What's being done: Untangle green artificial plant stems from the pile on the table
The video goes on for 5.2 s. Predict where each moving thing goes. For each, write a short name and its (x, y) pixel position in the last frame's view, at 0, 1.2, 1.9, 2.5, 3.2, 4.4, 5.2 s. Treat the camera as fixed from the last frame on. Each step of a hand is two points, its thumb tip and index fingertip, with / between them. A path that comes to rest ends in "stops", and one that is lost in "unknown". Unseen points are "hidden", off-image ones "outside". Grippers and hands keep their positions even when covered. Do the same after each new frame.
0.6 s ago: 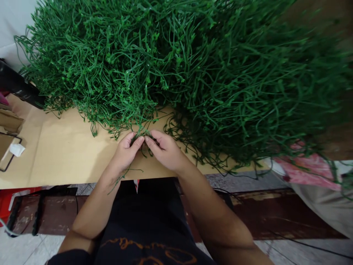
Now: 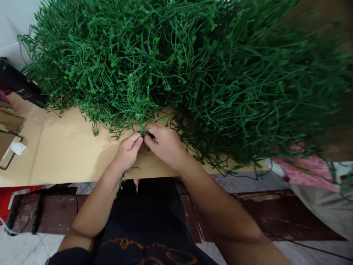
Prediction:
green artificial plant stem: (142, 138) (139, 150) (138, 152) (124, 153) (147, 136) (166, 143) (156, 144)
left hand: (146, 138)/(139, 148) (142, 133)/(144, 136) (147, 135)/(142, 140) (138, 126)/(133, 132) (139, 133)/(136, 134) (127, 127)/(131, 132) (155, 155)/(156, 139)
right hand: (146, 135)/(151, 140) (141, 150)/(143, 155) (139, 154)/(147, 164) (117, 215)/(128, 218) (158, 135)/(164, 148) (228, 114)/(222, 143) (163, 135)/(169, 148)

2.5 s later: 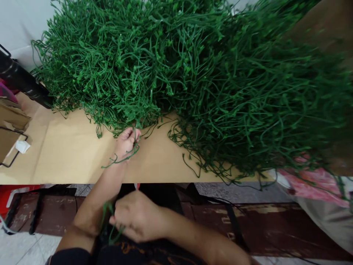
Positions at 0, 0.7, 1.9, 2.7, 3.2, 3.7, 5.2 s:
green artificial plant stem: (128, 156) (151, 141) (171, 149) (160, 148) (155, 145) (156, 145) (151, 156)
left hand: (142, 130)/(138, 136) (144, 137)/(141, 138) (132, 130)/(136, 135) (159, 160)/(160, 144) (154, 142)/(155, 150) (154, 144)/(147, 153) (149, 162)/(137, 173)
right hand: (119, 218)/(130, 222) (163, 140)/(169, 153) (235, 124)/(228, 152) (168, 140)/(174, 154) (157, 146)/(163, 158) (153, 148)/(163, 154) (143, 146)/(157, 155)

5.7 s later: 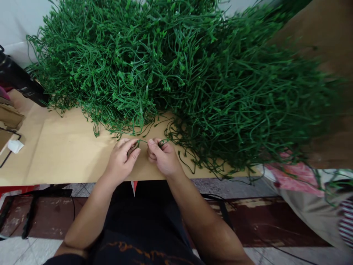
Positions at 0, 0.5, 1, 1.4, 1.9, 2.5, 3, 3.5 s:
green artificial plant stem: (149, 144) (150, 144) (150, 147) (149, 150) (156, 148) (151, 152) hidden hidden
left hand: (139, 149)/(140, 142) (137, 143)/(140, 149) (142, 154)/(139, 164) (144, 161)/(137, 172) (145, 164)/(148, 176) (148, 151)/(151, 150) (148, 136)/(145, 124) (145, 132)/(142, 125)
right hand: (149, 140)/(158, 151) (146, 143)/(155, 154) (145, 143)/(148, 155) (143, 146)/(148, 158) (149, 137)/(152, 148) (149, 152)/(144, 158) unknown

